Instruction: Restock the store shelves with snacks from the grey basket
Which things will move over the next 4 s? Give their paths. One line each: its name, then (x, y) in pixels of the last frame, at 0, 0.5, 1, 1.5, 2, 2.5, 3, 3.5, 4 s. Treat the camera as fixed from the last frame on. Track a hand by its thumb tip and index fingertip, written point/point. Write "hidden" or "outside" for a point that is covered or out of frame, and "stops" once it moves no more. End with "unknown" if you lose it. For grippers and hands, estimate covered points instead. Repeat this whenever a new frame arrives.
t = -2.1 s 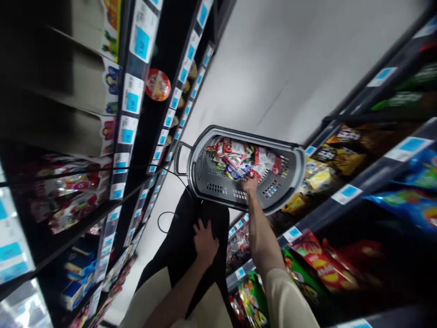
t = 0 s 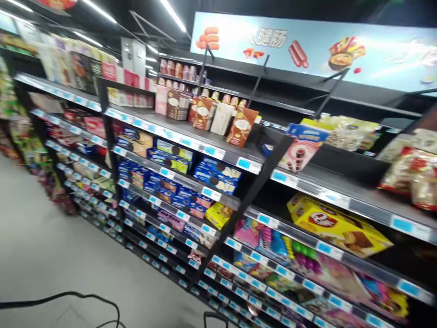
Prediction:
red and white gummy candy packet: hidden hidden outside (201, 300) (188, 311) (213, 312) outside outside (220, 288)

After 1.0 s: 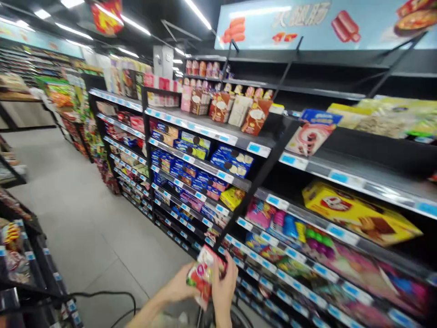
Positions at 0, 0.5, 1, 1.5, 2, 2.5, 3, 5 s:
red and white gummy candy packet: (203, 276) (214, 252) (204, 253) (223, 263) (218, 286) (225, 300) (234, 264) hidden
right hand: (217, 261)/(221, 252) (222, 263)/(220, 260) (198, 269)/(194, 265) (219, 264)/(217, 260) (216, 288)/(215, 280) (224, 301)/(222, 299) (227, 292)/(229, 289) (217, 294)/(216, 287)

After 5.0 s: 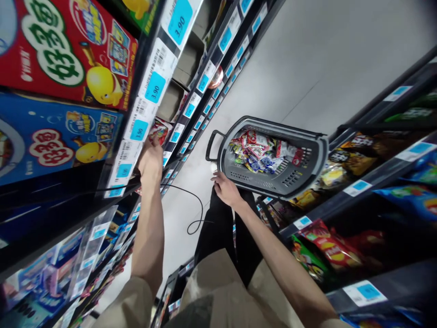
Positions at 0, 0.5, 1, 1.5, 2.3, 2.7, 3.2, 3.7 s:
red and white gummy candy packet: hidden hidden hidden hidden (276, 161) (258, 235) outside outside
right hand: (217, 184)/(210, 180) (264, 178)/(263, 171) (254, 178)/(254, 172) (273, 179)/(273, 173) (275, 170)/(272, 168) (273, 251)/(265, 247) outside unknown

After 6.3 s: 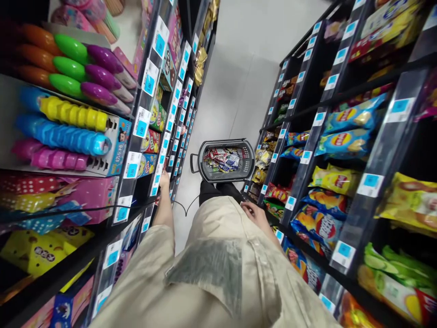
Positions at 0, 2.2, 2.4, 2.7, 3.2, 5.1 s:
left hand: (170, 171)/(166, 171) (159, 178)/(156, 176) unknown
right hand: (244, 207)/(240, 206) (170, 167)/(169, 171) stops

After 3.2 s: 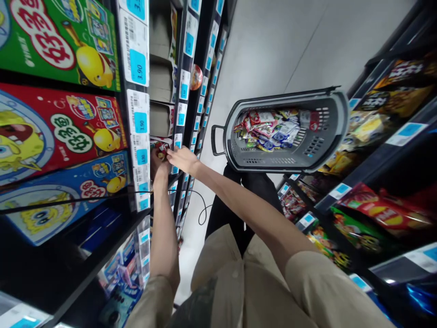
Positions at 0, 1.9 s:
left hand: (168, 157)/(159, 150) (250, 160)/(247, 145)

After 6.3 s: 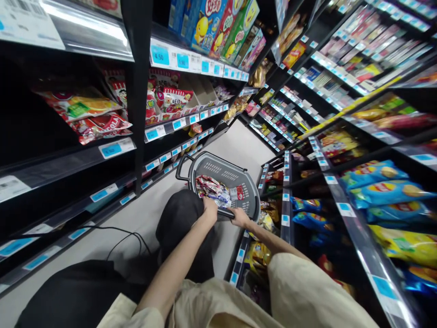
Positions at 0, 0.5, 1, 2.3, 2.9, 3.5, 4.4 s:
red and white gummy candy packet: hidden hidden (206, 190) (92, 164) (150, 142) (170, 96) (149, 97)
grey shopping basket: (224, 187) (218, 192) (233, 188) stops
left hand: (214, 206)/(213, 204) (205, 204)/(206, 202) (216, 214)/(217, 213) (68, 199)/(61, 176) (108, 159)/(122, 147) (123, 100)/(130, 107) (127, 102)/(126, 103)
right hand: (232, 219)/(227, 214) (215, 211)/(216, 214) (208, 183)/(207, 183) (124, 151)/(79, 156) (144, 155)/(140, 146) (158, 101)/(164, 98) (151, 110)/(150, 92)

